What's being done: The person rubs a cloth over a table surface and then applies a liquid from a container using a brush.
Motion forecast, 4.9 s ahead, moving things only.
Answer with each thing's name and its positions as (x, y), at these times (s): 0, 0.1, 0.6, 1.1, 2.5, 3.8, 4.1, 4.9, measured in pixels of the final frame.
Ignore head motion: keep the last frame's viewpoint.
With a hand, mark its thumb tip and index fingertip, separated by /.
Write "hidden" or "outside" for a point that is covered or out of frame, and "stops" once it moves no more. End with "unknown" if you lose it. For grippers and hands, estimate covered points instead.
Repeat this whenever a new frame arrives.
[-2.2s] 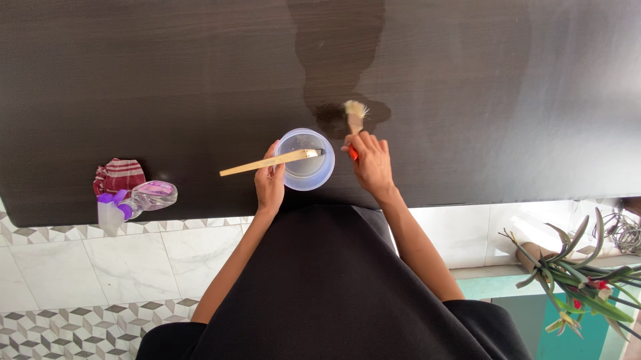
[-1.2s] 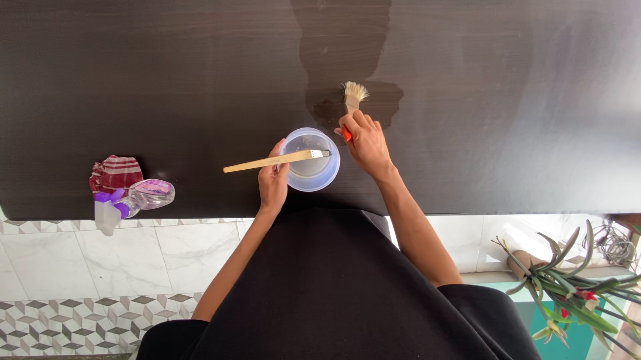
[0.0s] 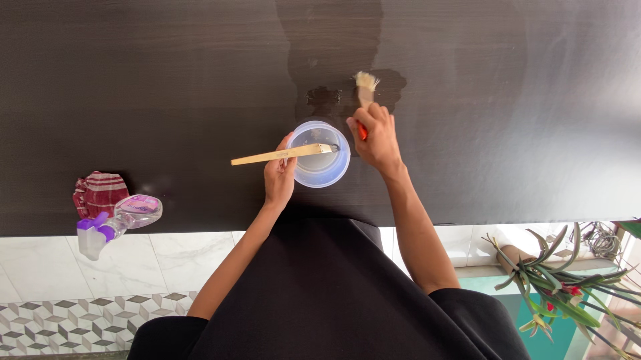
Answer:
clear round plastic container: (319, 155) (317, 153) (315, 151) (313, 148) (308, 130) (291, 140) (290, 146) (296, 165)
wide brush with red handle: (366, 100) (383, 98) (394, 84) (387, 81) (381, 14) (351, 17) (341, 37) (351, 103)
long wooden paintbrush: (284, 154) (283, 153) (279, 151) (277, 149) (270, 132) (254, 147) (254, 151) (260, 167)
left hand: (296, 155)/(291, 135) (295, 155)/(291, 135) (291, 151)/(285, 132) (288, 149)/(282, 129) (282, 131)/(277, 111) (266, 146)/(259, 126) (266, 151)/(259, 131) (270, 165)/(266, 145)
right hand: (350, 119)/(357, 124) (360, 108)/(369, 120) (374, 97)/(381, 111) (368, 95)/(375, 110) (378, 25)/(382, 48) (346, 23)/(354, 41) (340, 48)/(348, 63) (348, 116)/(356, 131)

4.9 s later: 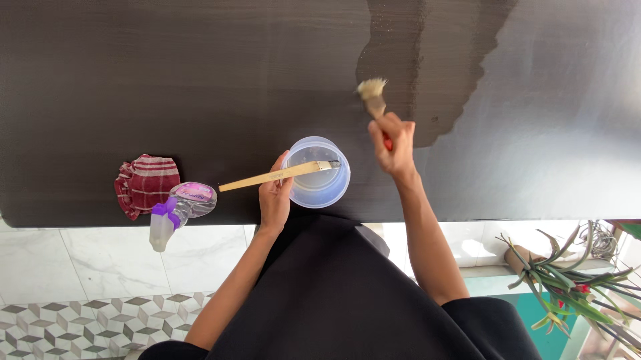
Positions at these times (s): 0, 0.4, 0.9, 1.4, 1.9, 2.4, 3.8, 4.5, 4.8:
clear round plastic container: (317, 172) (314, 176) (322, 177) (330, 181) (329, 183) (329, 185) (322, 192) (306, 200) (301, 200)
wide brush with red handle: (377, 110) (375, 119) (369, 131) (368, 140) (373, 149) (386, 151) (400, 174) (360, 187) (374, 175)
long wooden paintbrush: (280, 174) (278, 178) (286, 182) (295, 186) (295, 187) (296, 187) (290, 193) (273, 200) (268, 199)
left hand: (290, 172)/(286, 152) (289, 177)/(284, 157) (298, 180)/(294, 160) (307, 184)/(302, 165) (307, 187)/(302, 168) (307, 187)/(302, 168) (300, 193)/(294, 174) (284, 201)/(279, 182) (279, 201)/(275, 181)
right hand: (374, 123)/(381, 139) (370, 137)/(376, 151) (369, 150)/(377, 159) (372, 155)/(377, 161) (374, 160)/(379, 167) (384, 161)/(387, 169) (392, 184)/(393, 194) (358, 197)/(359, 202) (366, 187)/(366, 195)

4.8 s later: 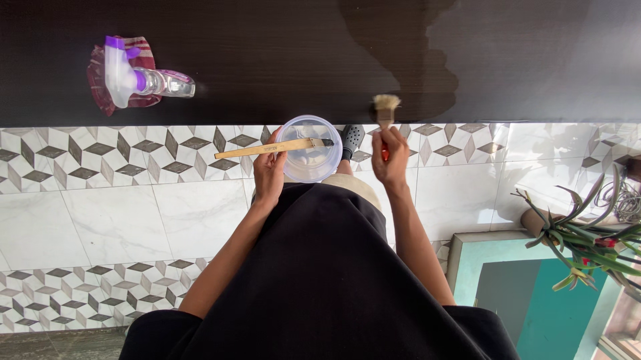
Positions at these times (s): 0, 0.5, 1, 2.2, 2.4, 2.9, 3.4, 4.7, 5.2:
clear round plastic container: (309, 149) (306, 150) (310, 147) (309, 143) (305, 141) (282, 140) (262, 138) (266, 134) (282, 127)
wide brush with red handle: (386, 122) (383, 95) (384, 84) (362, 101) (354, 114) (348, 114) (320, 97) (329, 66) (350, 56)
long wooden paintbrush: (273, 148) (271, 147) (274, 146) (275, 142) (271, 141) (247, 141) (228, 141) (233, 138) (247, 130)
left hand: (286, 150)/(281, 129) (282, 149)/(279, 129) (285, 148)/(280, 127) (286, 142)/(282, 123) (281, 142)/(277, 123) (259, 142)/(254, 122) (239, 143)/(231, 125) (244, 140)/(236, 120) (258, 131)/(252, 111)
right hand: (377, 134)/(377, 144) (374, 110)/(376, 123) (381, 98)/(381, 109) (356, 119)/(360, 127) (352, 127)/(353, 127) (341, 125)/(341, 129) (315, 110)/(316, 115) (318, 75)/(322, 85) (341, 72)/(347, 84)

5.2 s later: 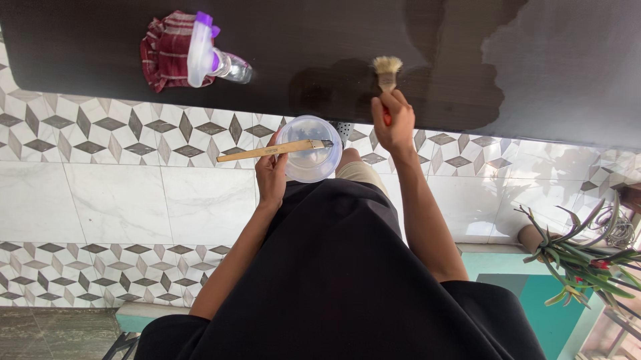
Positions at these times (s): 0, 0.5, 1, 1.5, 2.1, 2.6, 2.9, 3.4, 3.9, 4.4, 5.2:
clear round plastic container: (309, 149) (323, 144) (308, 147) (304, 150) (295, 152) (293, 155) (290, 155) (298, 152) (305, 149) (306, 142) (308, 139)
wide brush with red handle: (387, 86) (388, 95) (375, 94) (364, 109) (373, 105) (331, 99) (344, 97) (325, 103) (360, 72) (355, 85) (381, 97)
long wooden paintbrush: (275, 150) (289, 144) (273, 151) (268, 151) (260, 152) (258, 152) (256, 153) (265, 150) (271, 149) (271, 145) (272, 143)
left hand: (286, 152)/(281, 132) (300, 145)/(296, 125) (285, 152)/(278, 132) (280, 152)/(273, 132) (272, 153)/(269, 134) (271, 155)/(268, 135) (269, 155)/(267, 134) (276, 152)/(274, 132) (282, 151)/(280, 129) (283, 146)/(279, 124) (285, 142)/(281, 120)
right hand: (376, 101)/(380, 113) (379, 113)/(383, 121) (371, 114)/(374, 120) (365, 122)/(371, 131) (364, 115)/(363, 125) (333, 120)/(337, 126) (338, 116)/(341, 125) (329, 124)/(334, 131) (348, 87)/(353, 99) (345, 97)/(350, 108) (374, 106)/(378, 119)

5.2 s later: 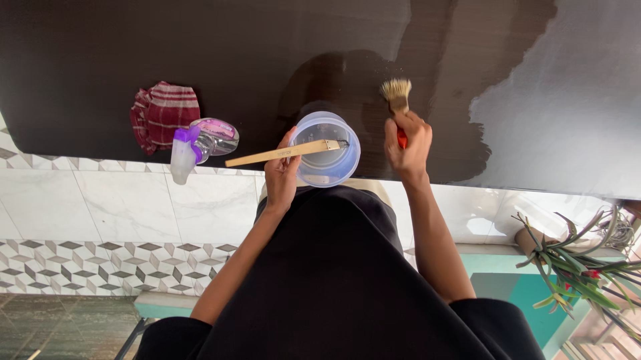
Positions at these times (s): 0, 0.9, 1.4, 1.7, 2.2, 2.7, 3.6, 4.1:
clear round plastic container: (324, 149) (324, 150) (322, 149) (321, 149) (314, 150) (309, 151) (318, 152) (353, 161)
wide brush with red handle: (400, 109) (374, 85) (371, 91) (397, 71) (362, 78) (335, 91) (398, 136) (427, 161)
long wooden paintbrush: (286, 153) (286, 154) (284, 152) (284, 151) (277, 148) (273, 146) (283, 143) (321, 148)
left hand: (300, 153)/(296, 130) (300, 153)/(296, 131) (297, 152)/(292, 128) (296, 151)/(292, 128) (290, 150)/(287, 127) (285, 148)/(285, 125) (295, 146)/(296, 123) (331, 153)/(334, 130)
right hand: (393, 118)/(396, 131) (377, 104)/(383, 114) (373, 110)/(380, 119) (385, 90)/(389, 102) (355, 100)/(360, 110) (335, 111)/(341, 120) (388, 145)/(386, 156) (413, 170)/(412, 180)

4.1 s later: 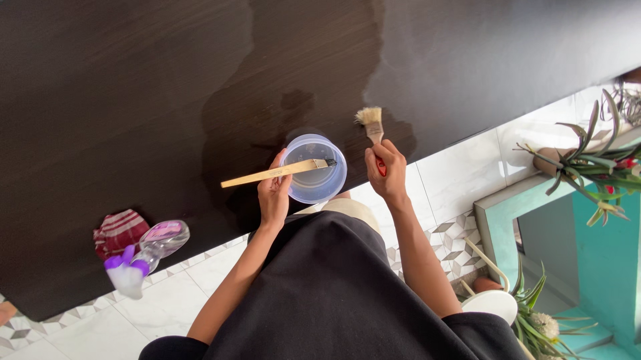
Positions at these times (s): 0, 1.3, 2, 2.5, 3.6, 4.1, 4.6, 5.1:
clear round plastic container: (314, 168) (347, 156) (339, 137) (317, 121) (361, 84) (360, 82) (356, 83) (354, 90)
wide brush with red handle: (375, 136) (410, 138) (375, 145) (346, 128) (431, 58) (445, 49) (458, 22) (453, 14)
long wooden paintbrush: (279, 172) (311, 155) (304, 134) (281, 112) (324, 83) (321, 81) (318, 86) (316, 94)
left hand: (290, 172)/(283, 151) (324, 155)/(321, 135) (317, 135)/(313, 114) (293, 119)/(290, 97) (339, 85)/(331, 66) (337, 83)/(329, 63) (335, 88)/(324, 68) (332, 96)/(321, 77)
right hand: (367, 150)/(372, 160) (405, 151)/(406, 163) (376, 162)/(381, 172) (345, 142)/(350, 153) (423, 71)/(426, 82) (440, 61)/(442, 72) (449, 35)/(452, 49) (440, 31)/(443, 46)

